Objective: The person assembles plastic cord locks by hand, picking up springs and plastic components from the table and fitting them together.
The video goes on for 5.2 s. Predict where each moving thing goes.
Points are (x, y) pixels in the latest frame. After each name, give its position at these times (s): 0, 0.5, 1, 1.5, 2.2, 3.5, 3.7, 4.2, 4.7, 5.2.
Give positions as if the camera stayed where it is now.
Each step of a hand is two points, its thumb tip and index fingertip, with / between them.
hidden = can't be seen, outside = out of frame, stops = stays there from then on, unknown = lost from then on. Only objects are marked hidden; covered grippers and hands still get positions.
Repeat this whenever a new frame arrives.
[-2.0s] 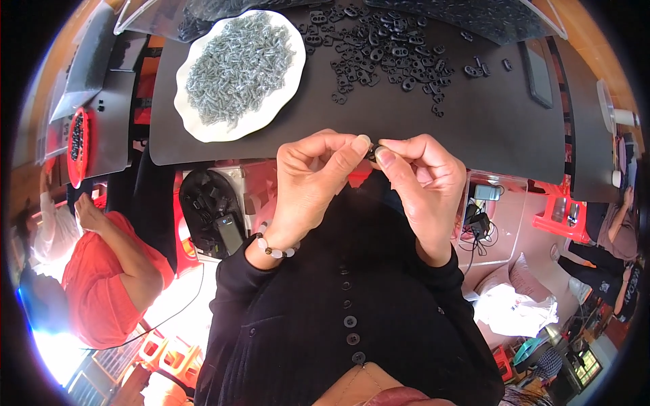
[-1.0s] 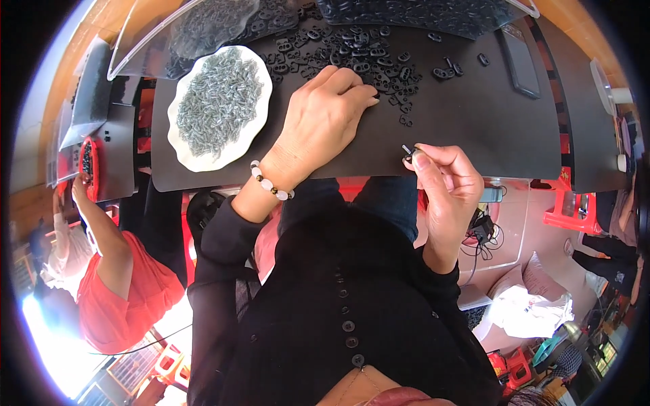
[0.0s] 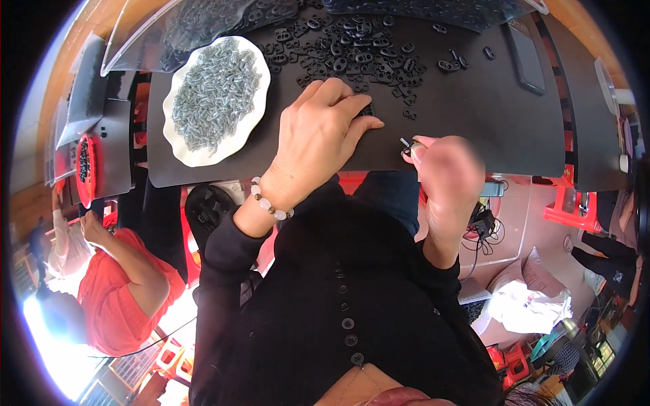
black cord lock plunger: (410, 149) (398, 161) (386, 167) (380, 171) (383, 200) (376, 194) (369, 187) (362, 185) hidden hidden
small metal spring: (404, 142) (391, 154) (378, 163) (374, 168) hidden hidden hidden hidden hidden hidden
black oval cord lock housing: (366, 110) (368, 146) (365, 160) (364, 167) (369, 198) (363, 198) (358, 192) (352, 191) hidden hidden
left hand: (372, 121)/(364, 100) (368, 161)/(368, 132) (365, 173)/(370, 146) (365, 185)/(368, 153) (375, 221)/(374, 177) (368, 217)/(362, 178) (362, 209)/(352, 177) (355, 208)/(344, 177) (113, 37)/(104, 26) (151, 22)/(149, 25)
right hand: (418, 151)/(418, 141) (406, 159)/(406, 151) (394, 165)/(394, 159) (387, 170)/(389, 164) (388, 201)/(359, 183) (390, 198)/(352, 190) (392, 185)/(349, 183) (379, 181)/(345, 184) (370, 186)/(343, 192) (373, 138)/(364, 133)

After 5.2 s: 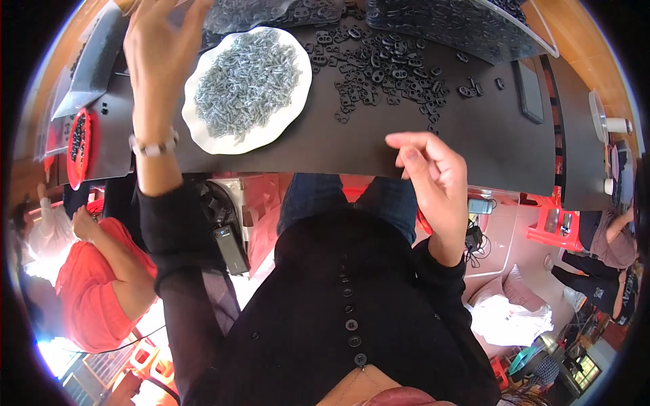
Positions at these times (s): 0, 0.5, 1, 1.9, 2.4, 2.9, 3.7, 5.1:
black cord lock plunger: hidden hidden (384, 102) (386, 99) (299, 112) (272, 125) hidden (369, 156)
small metal spring: hidden hidden hidden hidden (266, 100) (263, 114) hidden (360, 152)
left hand: outside (353, 171)/(354, 166) (265, 103)/(258, 96) (261, 84)/(263, 74) (256, 106)/(266, 97) (261, 119)/(256, 109) (224, 104)/(244, 114) (351, 151)/(350, 147)
right hand: (403, 149)/(393, 143) (406, 80)/(405, 65) (393, 106)/(395, 99) (388, 104)/(390, 95) (305, 106)/(298, 103) (266, 112)/(267, 119) (269, 92)/(272, 88) (379, 149)/(372, 145)

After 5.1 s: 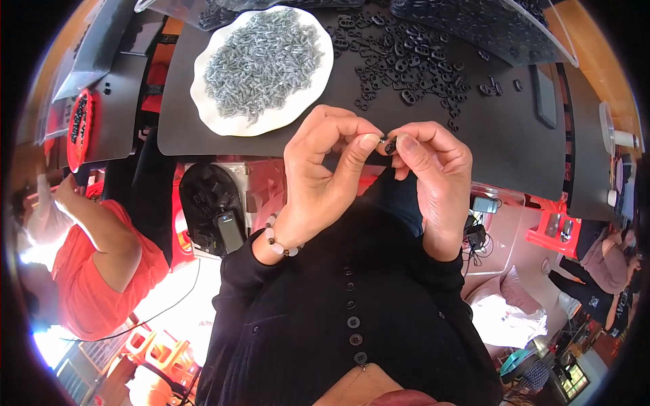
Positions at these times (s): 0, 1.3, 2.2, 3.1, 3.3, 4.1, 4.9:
black cord lock plunger: (390, 146) (394, 163) (388, 157) (404, 160) (404, 160) (442, 147) (436, 155)
small metal spring: (382, 141) (390, 159) (387, 151) (401, 153) (405, 153) (437, 140) (430, 147)
black oval cord lock housing: (407, 97) (407, 97) (407, 97) (407, 97) (407, 97) (400, 100) (388, 119)
left hand: (373, 140)/(371, 135) (381, 153)/(382, 154) (381, 148)/(375, 148) (393, 150)/(387, 151) (399, 150)/(392, 151) (400, 110)/(396, 94) (392, 132)/(381, 118)
right hand: (401, 139)/(394, 135) (401, 162)/(407, 148) (399, 152)/(396, 157) (420, 156)/(416, 162) (417, 157)/(413, 163) (453, 147)/(445, 149) (447, 152)/(441, 157)

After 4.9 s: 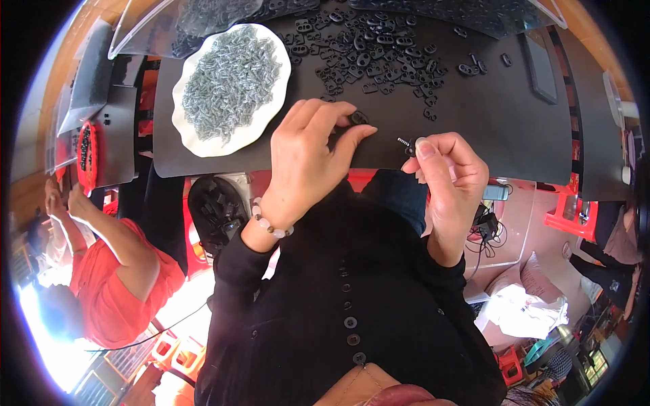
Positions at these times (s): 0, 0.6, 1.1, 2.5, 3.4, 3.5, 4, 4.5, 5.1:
black cord lock plunger: (410, 149) (412, 149) (400, 157) (390, 167) (387, 186) (389, 190) (393, 198) (401, 201) (399, 212)
small metal spring: (402, 141) (404, 141) (390, 153) (381, 164) hidden hidden hidden hidden hidden
black oval cord lock housing: (357, 118) (357, 119) (369, 149) (368, 163) (375, 184) (378, 188) (384, 199) (391, 201) (389, 213)
left hand: (365, 130)/(350, 117) (353, 131)/(351, 104) (370, 165)/(368, 137) (367, 177)/(369, 148) (370, 200)/(374, 166) (370, 202)/(377, 169) (373, 206)/(384, 182) (383, 215)/(394, 184) (386, 227)/(395, 192)
right hand: (422, 145)/(417, 151) (423, 145)/(419, 150) (407, 155)/(406, 164) (397, 164)/(396, 173) (395, 183)/(365, 177) (397, 186)/(367, 184) (396, 196)/(376, 195) (414, 204)/(378, 192) (421, 210)/(376, 211)

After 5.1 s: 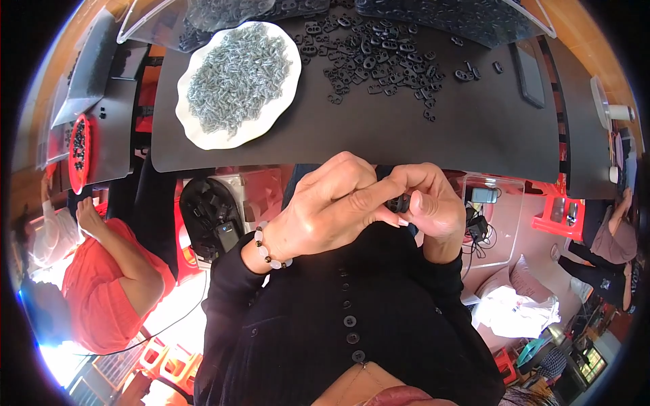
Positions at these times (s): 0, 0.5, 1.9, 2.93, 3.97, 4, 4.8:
black cord lock plunger: (405, 203) (400, 197) (391, 184) hidden hidden hidden hidden
black oval cord lock housing: (396, 204) (391, 197) (383, 185) hidden hidden hidden hidden
left hand: (391, 220)/(402, 184) (390, 214)/(397, 176) (383, 205)/(383, 166) outside (328, 146)/(329, 138) (326, 145)/(326, 137) (259, 94)/(253, 85)
right hand: (428, 199)/(382, 203) (416, 194)/(375, 195) (409, 178)/(363, 177) (408, 125)/(396, 119) (363, 92)/(360, 79) (355, 97)/(351, 84) (349, 107)/(348, 99)

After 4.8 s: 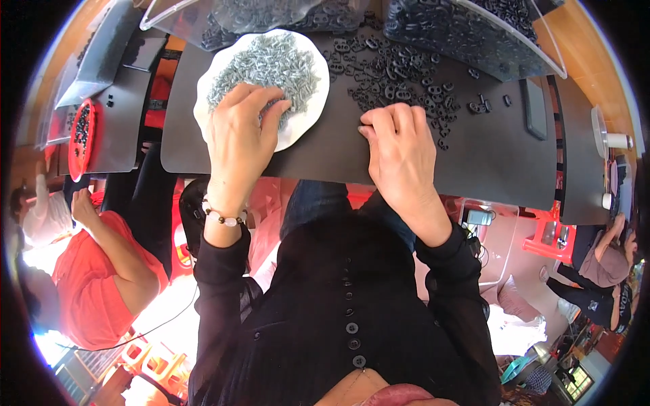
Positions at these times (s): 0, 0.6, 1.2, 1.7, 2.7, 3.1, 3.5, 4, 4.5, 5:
black cord lock plunger: hidden hidden hidden (403, 160) (396, 174) (396, 174) (394, 176) (393, 178) (400, 168) (417, 158)
small metal spring: hidden (261, 92) (248, 82) (380, 148) (387, 172) (389, 171) (387, 172) (387, 175) (382, 157) hidden
left hand: (283, 104)/(278, 95) (257, 95)/(253, 92) (242, 87)/(241, 84) (374, 150)/(373, 139) (384, 175)/(382, 165) (383, 173)/(381, 164) (383, 177)/(380, 166) (379, 177)/(380, 167) (376, 160)/(374, 154) (374, 146)/(375, 138)
right hand: (369, 128)/(369, 121) (374, 134)/(375, 127) (377, 137)/(376, 131) (409, 163)/(409, 147) (402, 177)/(404, 169) (404, 179)/(406, 170) (399, 180)/(404, 173) (400, 182)/(401, 173) (403, 170)/(405, 163) (422, 162)/(423, 155)

